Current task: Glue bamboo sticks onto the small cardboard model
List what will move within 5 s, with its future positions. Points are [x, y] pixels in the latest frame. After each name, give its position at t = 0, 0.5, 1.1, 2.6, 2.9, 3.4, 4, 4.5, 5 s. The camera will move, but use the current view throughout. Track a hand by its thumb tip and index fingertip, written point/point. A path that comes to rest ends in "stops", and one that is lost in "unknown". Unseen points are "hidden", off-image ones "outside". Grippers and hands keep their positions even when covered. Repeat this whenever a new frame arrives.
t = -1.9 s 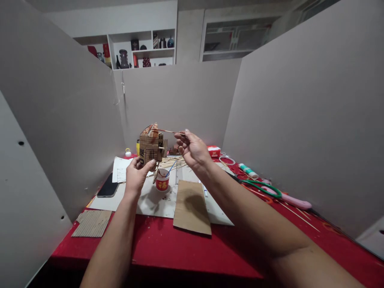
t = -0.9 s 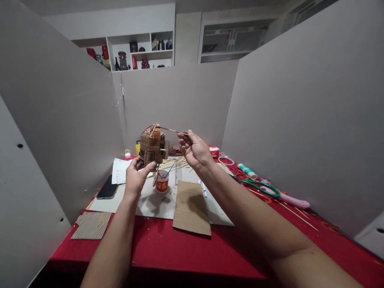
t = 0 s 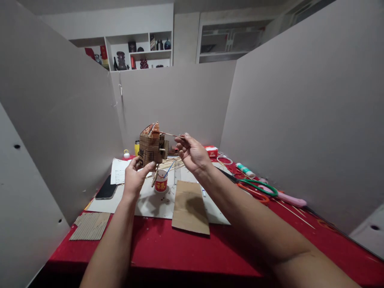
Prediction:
small cardboard boat model: [151, 147] [149, 145] [146, 145] [147, 147] [147, 146] [139, 146] [134, 146] [132, 144] [134, 142]
thin bamboo stick with stained tip: [173, 135] [165, 151] [163, 151] [158, 152] [157, 157] [166, 167] [174, 169] [168, 167] [168, 166]
left hand: [154, 162]/[146, 156] [152, 161]/[148, 156] [148, 159]/[147, 160] [148, 159]/[147, 160] [147, 159]/[147, 161] [141, 156]/[144, 158] [136, 154]/[137, 157] [133, 154]/[136, 156] [134, 154]/[140, 153]
right hand: [184, 134]/[182, 136] [177, 138]/[177, 146] [173, 151]/[173, 154] [166, 162]/[165, 167] [164, 168]/[164, 171] [170, 175]/[168, 179] [179, 174]/[173, 172] [173, 162]/[170, 164] [170, 157]/[168, 165]

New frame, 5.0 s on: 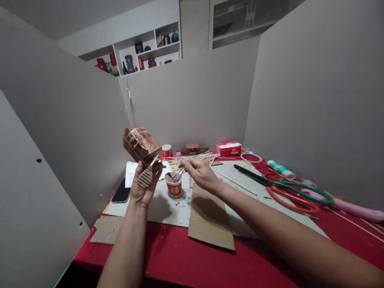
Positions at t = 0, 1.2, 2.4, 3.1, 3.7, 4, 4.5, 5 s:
small cardboard boat model: [142, 147] [144, 147] [145, 154] [152, 155] [146, 155] stops
thin bamboo stick with stained tip: [179, 170] [176, 173] [191, 155] [177, 154] [174, 160] [170, 165] [169, 162] [170, 165]
left hand: [142, 160]/[149, 158] [143, 159]/[150, 158] [153, 162]/[152, 165] [160, 162]/[160, 164] [156, 161]/[156, 163] [155, 161]/[154, 162] stops
right hand: [181, 160]/[180, 169] [177, 171]/[176, 176] [202, 152]/[202, 155] [189, 149]/[189, 154] [182, 163]/[180, 167] [179, 170]/[175, 170] [179, 170]/[174, 171] [180, 173]/[175, 171]

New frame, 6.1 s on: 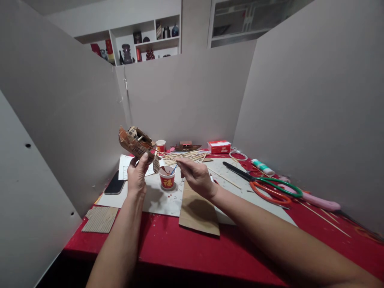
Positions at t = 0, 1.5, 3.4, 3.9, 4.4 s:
small cardboard boat model: [137, 144] [147, 142] [169, 155] hidden hidden
thin bamboo stick with stained tip: [167, 156] [171, 158] [197, 145] [201, 147] [205, 140]
left hand: [148, 153]/[145, 152] [158, 156]/[151, 154] [153, 158]/[157, 160] unknown
right hand: [179, 166]/[171, 160] [178, 163]/[172, 156] [209, 141]/[211, 150] [208, 145]/[212, 155] [214, 139]/[215, 148]

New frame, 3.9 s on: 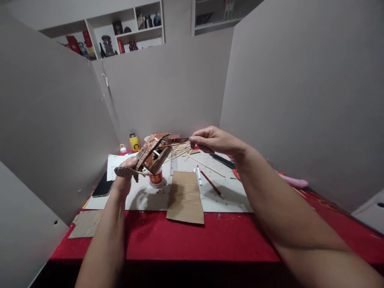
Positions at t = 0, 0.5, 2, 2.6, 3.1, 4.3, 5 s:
small cardboard boat model: hidden hidden [123, 141] [122, 140] [123, 141] [129, 145] [141, 145]
thin bamboo stick with stained tip: [181, 142] [184, 135] [162, 159] [164, 156] [164, 156] [166, 157] [174, 128]
right hand: [187, 139]/[192, 149] [192, 133]/[195, 142] [162, 152]/[166, 159] [165, 146]/[169, 154] [168, 143]/[172, 152] [176, 149]/[177, 151] [190, 124]/[188, 128]

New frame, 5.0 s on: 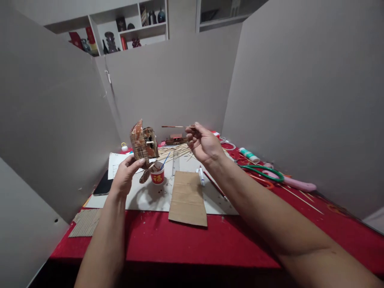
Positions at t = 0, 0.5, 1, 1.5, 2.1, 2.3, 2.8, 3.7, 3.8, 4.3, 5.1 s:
small cardboard boat model: [143, 144] [156, 149] [158, 151] [160, 152] [158, 151] [157, 152] [157, 151] [159, 152] [158, 152] [157, 151] [148, 145]
thin bamboo stick with stained tip: [178, 126] [181, 127] [183, 130] [186, 129] [187, 126] [186, 128] [186, 127] [182, 127] [180, 129] [181, 128] [162, 142]
left hand: [145, 159]/[145, 155] [146, 162]/[152, 163] [145, 162]/[150, 169] [146, 162]/[152, 167] [144, 162]/[148, 170] [143, 162]/[148, 169] [145, 161]/[152, 166] [147, 163]/[153, 163] [148, 163]/[153, 163] [148, 162]/[152, 163] [142, 157]/[144, 158]
right hand: [194, 123]/[192, 127] [195, 113]/[195, 122] [193, 113]/[194, 123] [194, 113]/[195, 123] [201, 110]/[199, 120] [201, 112]/[198, 121] [200, 112]/[198, 121] [199, 112]/[195, 121] [195, 115]/[192, 124] [195, 117]/[192, 124] [174, 142]/[176, 146]

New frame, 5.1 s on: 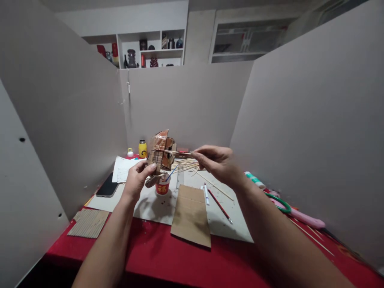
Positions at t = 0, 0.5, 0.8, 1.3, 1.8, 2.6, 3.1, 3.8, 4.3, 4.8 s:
small cardboard boat model: [162, 154] [158, 153] [157, 153] [150, 148] [149, 148] [149, 148] [149, 148] [152, 148] [145, 148] [137, 147]
thin bamboo stick with stained tip: [179, 153] [175, 155] [181, 148] [168, 153] [171, 149] [173, 148] [175, 147] [176, 147] [175, 150] [170, 173]
left hand: [156, 164]/[156, 165] [157, 165]/[153, 162] [159, 168]/[148, 159] [152, 166]/[139, 154] [150, 166]/[137, 154] [148, 166]/[135, 153] [149, 165]/[134, 153] [152, 166]/[139, 154] [147, 163]/[134, 153] [140, 161]/[126, 152]
right hand: [191, 155]/[191, 159] [184, 159]/[185, 164] [188, 154]/[187, 158] [184, 161]/[182, 163] [182, 158]/[178, 159] [184, 156]/[180, 156] [184, 156]/[179, 154] [183, 159]/[177, 156] [183, 159]/[177, 158] [180, 170]/[179, 173]

